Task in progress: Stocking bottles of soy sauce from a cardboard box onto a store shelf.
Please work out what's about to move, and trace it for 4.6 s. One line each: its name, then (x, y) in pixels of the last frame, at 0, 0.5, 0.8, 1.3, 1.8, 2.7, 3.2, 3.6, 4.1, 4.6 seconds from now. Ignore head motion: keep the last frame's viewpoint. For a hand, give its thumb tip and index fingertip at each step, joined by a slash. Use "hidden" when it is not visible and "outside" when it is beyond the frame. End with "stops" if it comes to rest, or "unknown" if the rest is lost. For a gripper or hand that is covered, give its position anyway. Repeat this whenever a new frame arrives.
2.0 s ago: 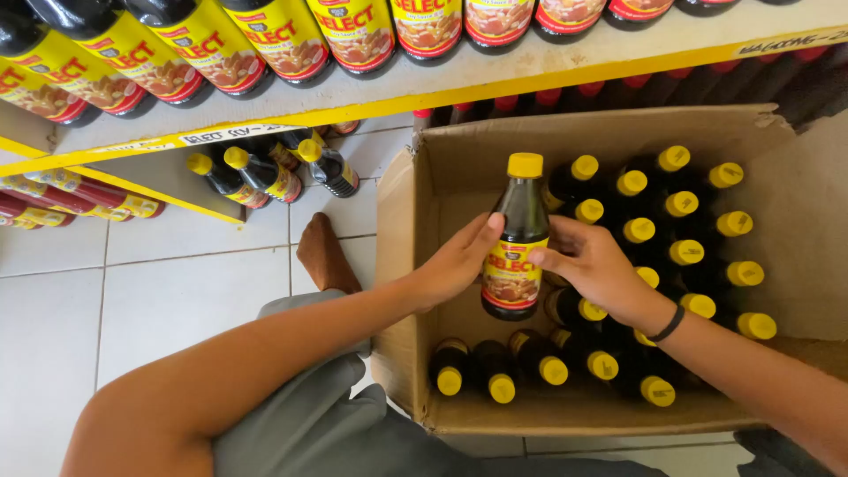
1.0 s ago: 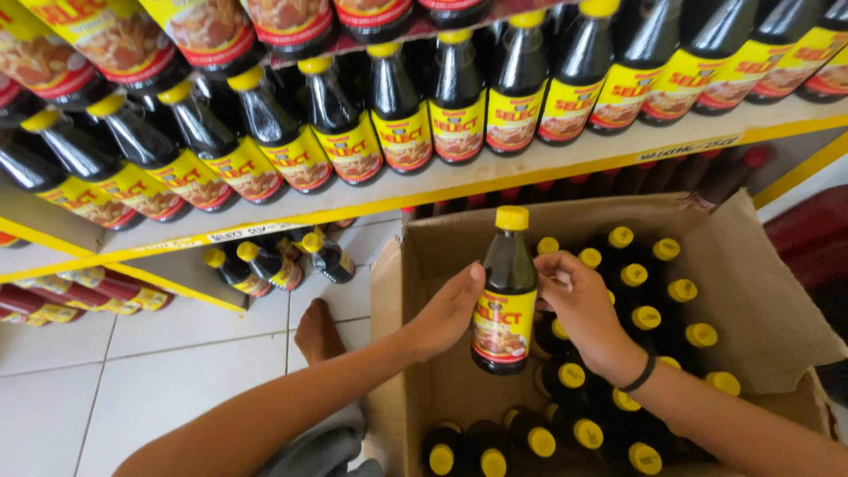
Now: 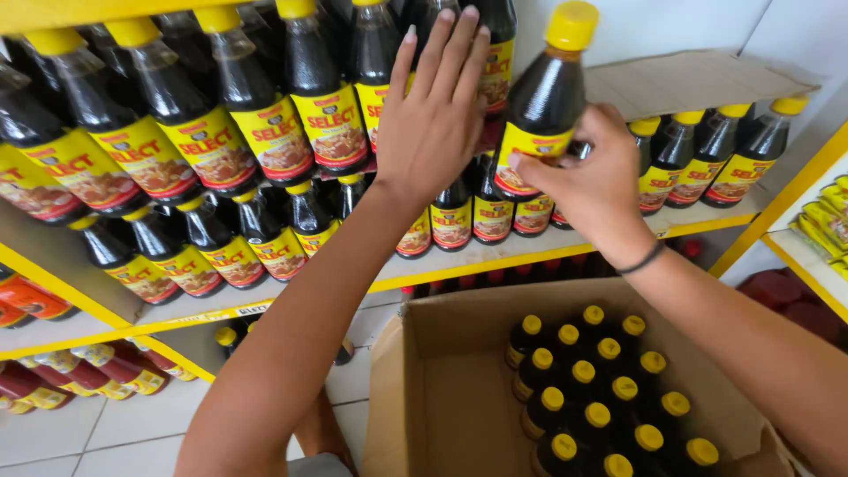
soy sauce bottle with yellow cap: (541, 113) (513, 81) (511, 76) (518, 77) (510, 77) (524, 69) stops
soy sauce bottle with yellow cap: outside outside outside outside outside outside outside outside outside (502, 447)
left hand: (487, 99)/(478, 31) (480, 103)/(461, 9) (482, 103)/(464, 10) (518, 107)/(536, 13) (499, 110)/(528, 14) (508, 136)/(551, 48) (524, 296)/(579, 252) outside/(522, 435) outside outside/(497, 435)
right hand: (517, 158)/(541, 131) (506, 108)/(519, 82) (502, 98)/(516, 68) (508, 131)/(515, 103) (506, 137)/(518, 103) (567, 127)/(596, 86) (602, 324)/(597, 301) outside/(533, 462) outside (531, 449)/(543, 450)

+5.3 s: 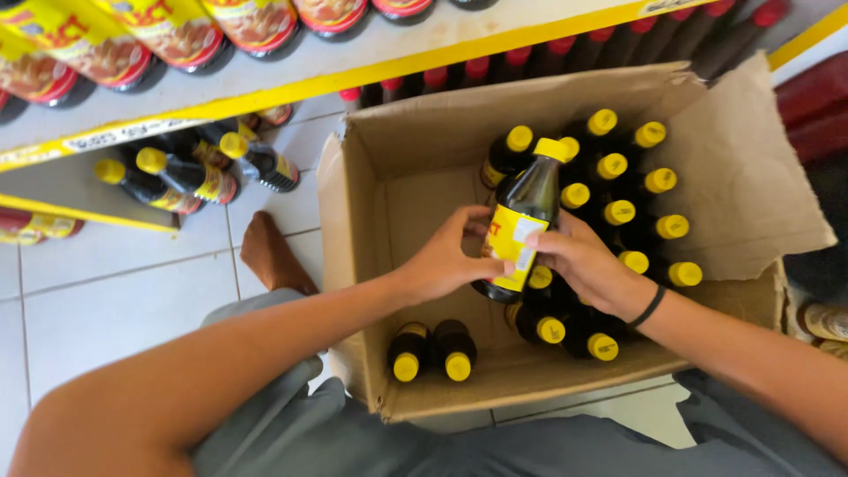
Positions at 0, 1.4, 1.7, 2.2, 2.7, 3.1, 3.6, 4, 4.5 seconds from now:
soy sauce bottle with yellow cap: (523, 223) hidden hidden outside outside outside outside outside outside
right hand: (531, 242)/(516, 214) outside outside outside outside outside outside outside outside

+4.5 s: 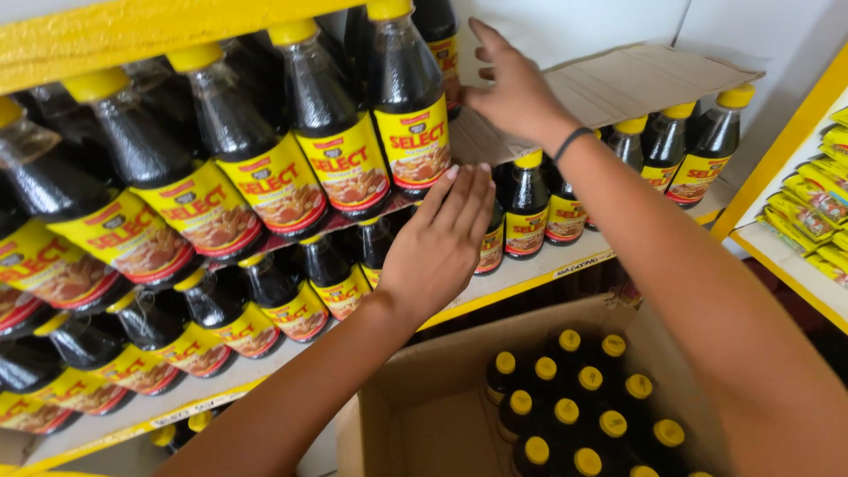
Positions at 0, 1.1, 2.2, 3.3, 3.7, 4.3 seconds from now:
left hand: (468, 233)/(483, 176) outside outside outside outside outside/(485, 452)
right hand: (460, 95)/(480, 15) outside outside outside outside (523, 450)/(513, 395)

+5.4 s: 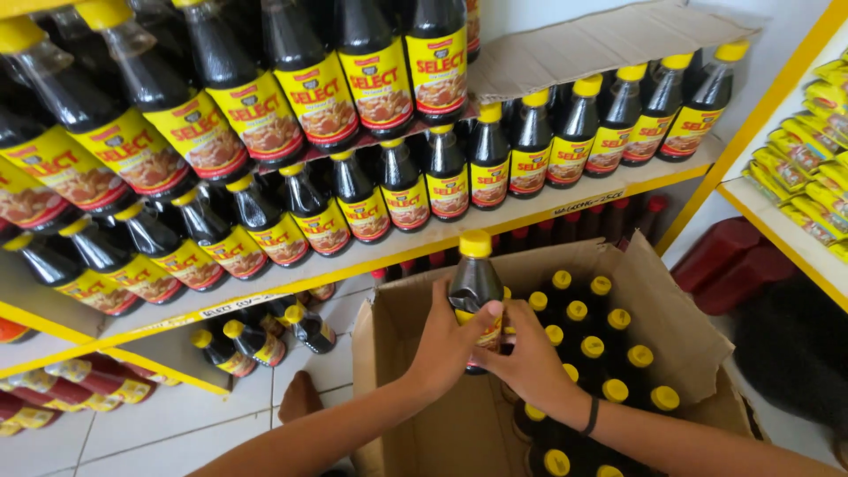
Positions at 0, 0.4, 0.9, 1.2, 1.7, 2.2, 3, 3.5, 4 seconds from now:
soy sauce bottle with yellow cap: (476, 302) (562, 126) (518, 26) (517, 10) (505, 6) (498, 14) (493, 22) hidden hidden
left hand: (492, 304)/(468, 279) (486, 302)/(451, 244) (473, 77)/outside (479, 71)/outside (482, 34)/outside (480, 18)/(471, 2) (485, 24)/outside (486, 266)/(490, 246) outside
right hand: (470, 352)/(484, 310) (553, 187)/(567, 156) (511, 86)/(520, 33) (509, 74)/(516, 27) (484, 51)/(496, 9) (477, 52)/(508, 14) (497, 73)/(515, 26) (496, 279)/(504, 260) outside

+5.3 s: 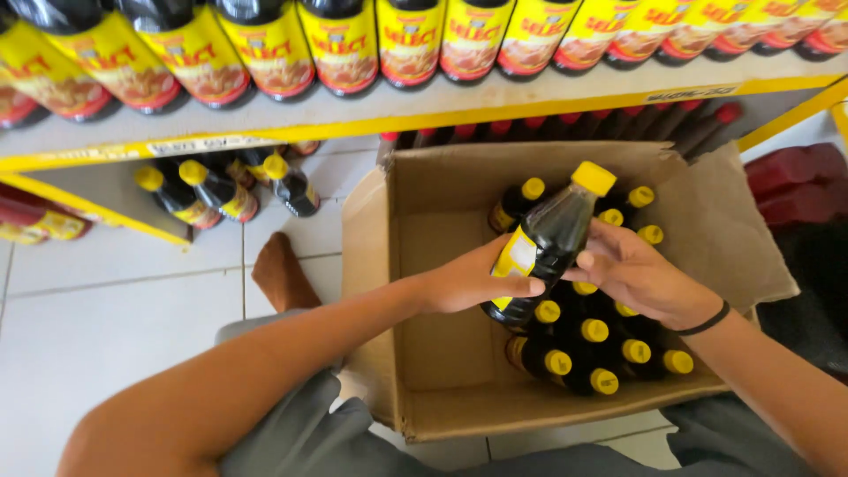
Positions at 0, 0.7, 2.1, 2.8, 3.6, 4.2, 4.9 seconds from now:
soy sauce bottle with yellow cap: (546, 246) (754, 201) outside outside outside outside outside
left hand: (537, 289)/(542, 241) (701, 259)/(674, 155) outside outside outside outside outside
right hand: (583, 263)/(559, 227) (775, 178)/(748, 116) outside outside outside outside outside

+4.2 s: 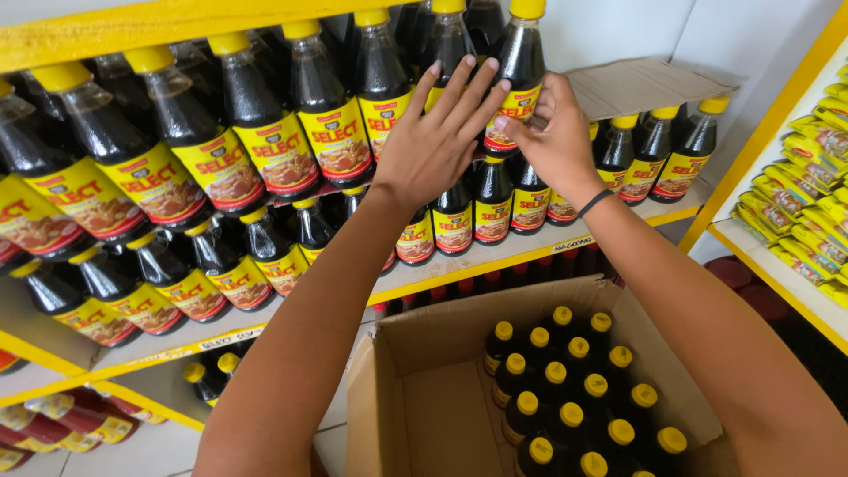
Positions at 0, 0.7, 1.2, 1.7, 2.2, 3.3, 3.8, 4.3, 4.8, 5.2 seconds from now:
soy sauce bottle with yellow cap: (515, 82) (564, 64) (564, 66) (566, 70) (527, 50) (511, 42) (518, 51) hidden hidden hidden
left hand: (473, 140)/(506, 82) (492, 120)/(498, 74) (488, 121)/(497, 80) (484, 118)/(492, 80) (483, 121)/(491, 79) (485, 125)/(493, 80) (513, 228)/(519, 191) (501, 413)/(494, 392) (498, 441)/(496, 432) (507, 442)/(508, 418)
right hand: (498, 121)/(525, 79) (545, 106)/(569, 56) (547, 106)/(567, 61) (552, 103)/(569, 70) (517, 75)/(536, 48) (504, 70)/(519, 36) (542, 117)/(560, 66) (570, 380)/(560, 354) (539, 444)/(533, 415) (525, 449)/(517, 420)

